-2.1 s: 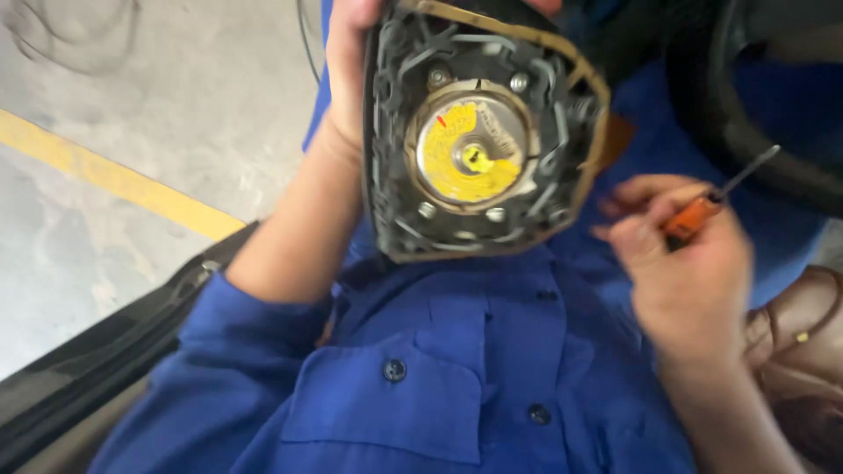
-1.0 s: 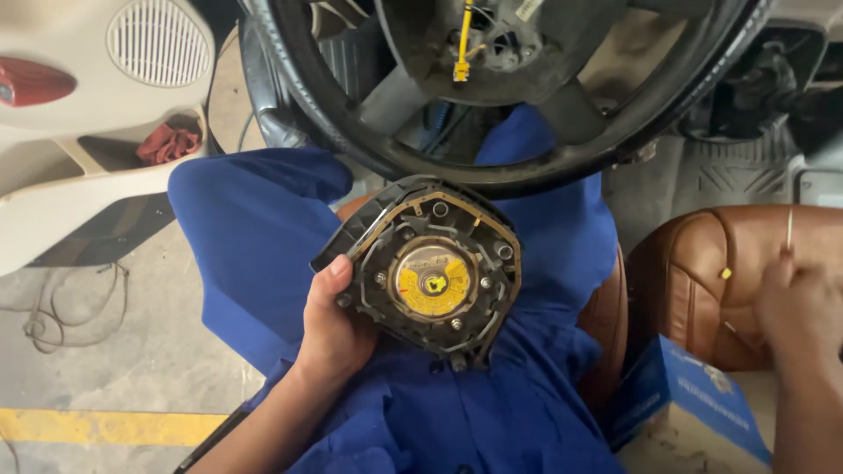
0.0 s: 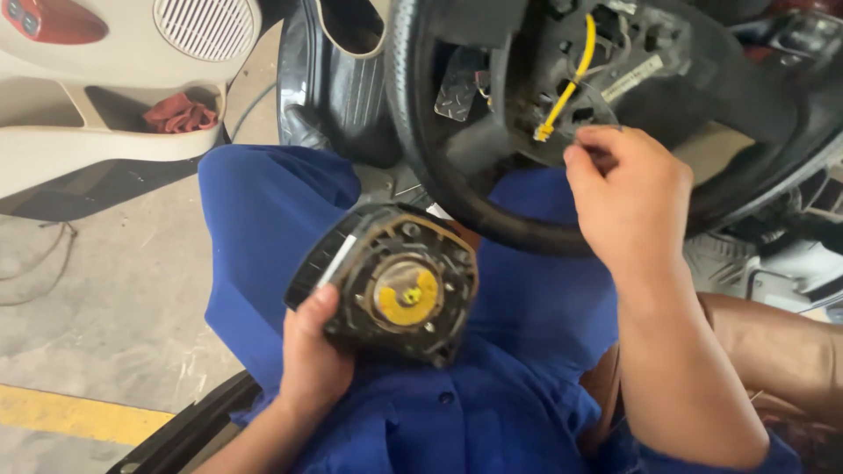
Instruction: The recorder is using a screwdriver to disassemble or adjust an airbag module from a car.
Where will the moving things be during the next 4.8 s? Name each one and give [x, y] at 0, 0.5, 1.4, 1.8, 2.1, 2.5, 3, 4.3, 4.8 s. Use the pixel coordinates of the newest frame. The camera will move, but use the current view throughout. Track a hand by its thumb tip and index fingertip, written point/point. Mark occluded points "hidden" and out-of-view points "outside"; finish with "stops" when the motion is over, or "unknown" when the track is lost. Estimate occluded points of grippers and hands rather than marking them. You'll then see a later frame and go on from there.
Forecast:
black airbag module with yellow label: [393, 286] [393, 279] [391, 279] [391, 280] [392, 279] [393, 280] [345, 253] [313, 236] [309, 238]
yellow cable with connector: [572, 84] [589, 79] [620, 84] [617, 86] [617, 83] [616, 85] [605, 99] hidden [608, 101]
left hand: [325, 289]/[351, 251] [330, 282]/[346, 257] [326, 281]/[355, 260] [327, 280]/[356, 261] [327, 279]/[357, 260] [329, 280]/[359, 262] [264, 261]/[309, 230] [199, 236]/[266, 217] [195, 233]/[267, 204]
right hand: [576, 145]/[586, 129] [565, 115]/[569, 118] [633, 119]/[608, 123] [628, 122]/[606, 111] [632, 114]/[608, 115] [628, 116]/[607, 120] [610, 125]/[600, 129] unknown

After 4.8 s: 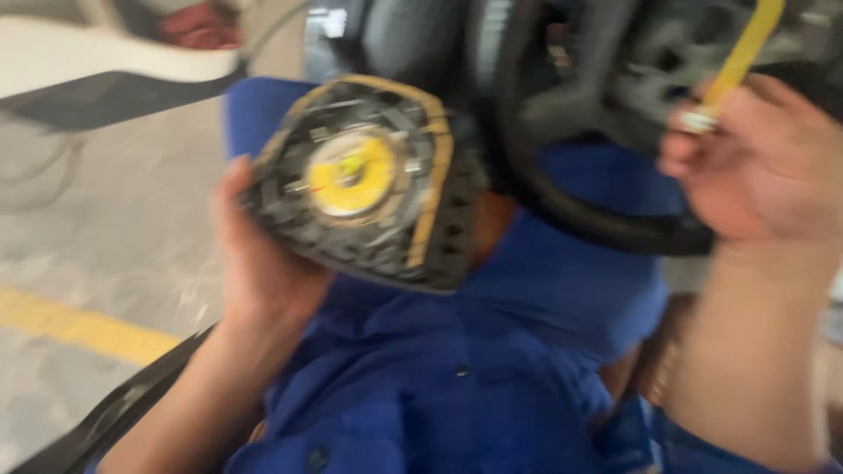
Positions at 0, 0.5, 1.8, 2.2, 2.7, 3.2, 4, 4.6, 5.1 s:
black airbag module with yellow label: [362, 183] [383, 195] [402, 218] [406, 221] [407, 223] [408, 225] [399, 228] [403, 233] [404, 237]
yellow cable with connector: [735, 66] [732, 70] [698, 67] [695, 66] [693, 66] [711, 60] [742, 52] [730, 63] [719, 76]
left hand: [242, 161]/[319, 138] [273, 170]/[340, 148] [302, 184]/[362, 173] [309, 188]/[366, 180] [310, 189]/[366, 181] [316, 192]/[373, 184] [311, 198]/[366, 187] [317, 202]/[369, 191] [317, 206]/[367, 198]
right hand: [747, 101]/[726, 116] [739, 98]/[718, 106] [697, 85]/[680, 86] [691, 87]/[680, 89] [689, 86]/[675, 88] [701, 92]/[690, 85] [691, 108]/[739, 107] [699, 100]/[730, 110] [695, 109]/[726, 116]

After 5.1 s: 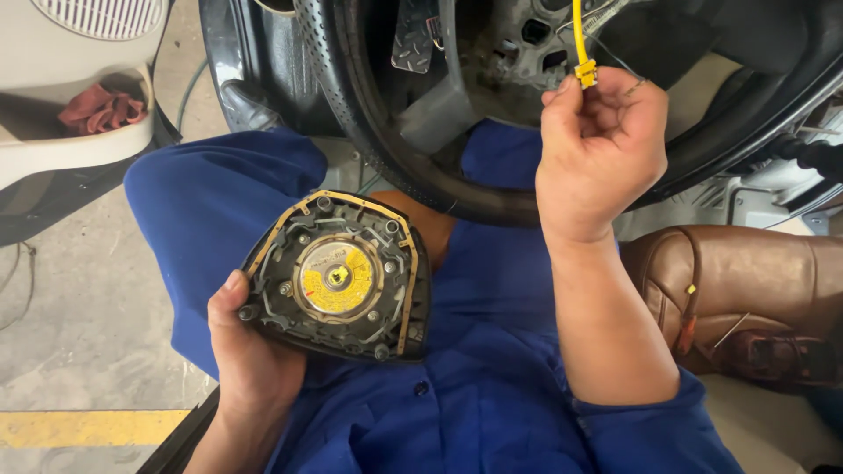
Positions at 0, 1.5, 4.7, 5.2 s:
black airbag module with yellow label: [337, 276] [331, 269] hidden outside
orange-handled screwdriver: [689, 323] [689, 323] [689, 323] [468, 188]
left hand: [234, 276]/[290, 248] [210, 265]/[277, 234] unknown
right hand: [570, 80]/[600, 80] [567, 88]/[550, 90] [481, 90]/[487, 80] [473, 100]/[479, 89]

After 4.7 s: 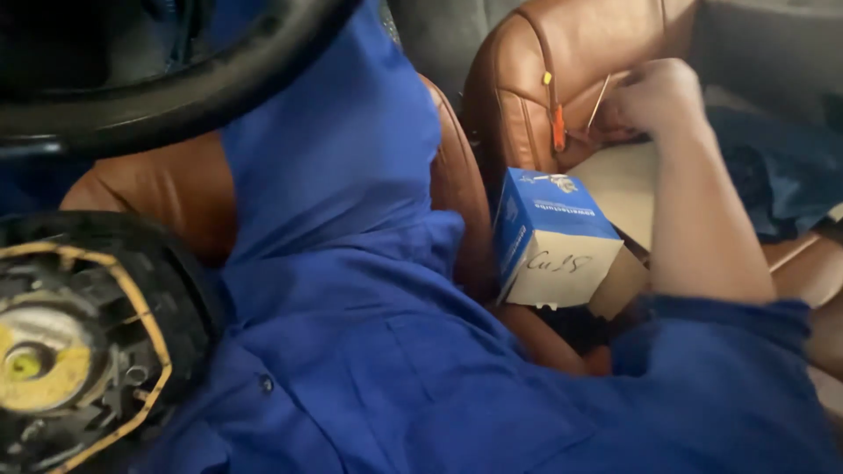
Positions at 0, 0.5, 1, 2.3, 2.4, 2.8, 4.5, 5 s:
black airbag module with yellow label: hidden [95, 246] [340, 149] hidden hidden hidden hidden [396, 166]
orange-handled screwdriver: [557, 116] [600, 81] [587, 191] [392, 180] [391, 180] [369, 167] [294, 178] [367, 176]
right hand: [612, 97]/[619, 94] [596, 111]/[604, 107] [583, 235]/[586, 175] [401, 207]/[404, 165] [400, 209]/[403, 166] [404, 202]/[402, 160] [353, 200]/[385, 212] [406, 191]/[409, 171]

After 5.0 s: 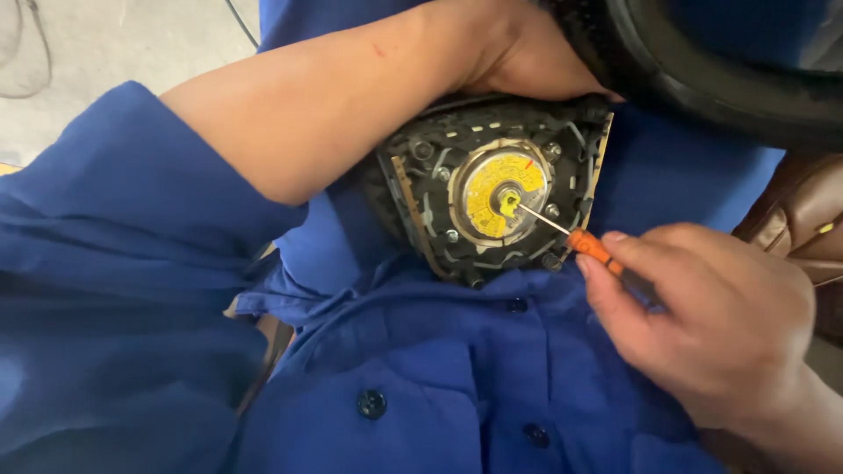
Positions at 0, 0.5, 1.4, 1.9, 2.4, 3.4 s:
black airbag module with yellow label: [495, 191] [482, 194] [482, 206] [480, 211] [473, 217] [469, 205]
left hand: [468, 46]/[470, 64] [584, 27]/[584, 53] [611, 119]/[601, 135] [605, 129]/[595, 135] [585, 140]/[576, 143] [588, 127]/[575, 142]
right hand: [590, 261]/[614, 247] [583, 253]/[612, 234] [544, 251]/[587, 205] [530, 244]/[569, 213] [531, 246]/[571, 215] [562, 275]/[629, 281]

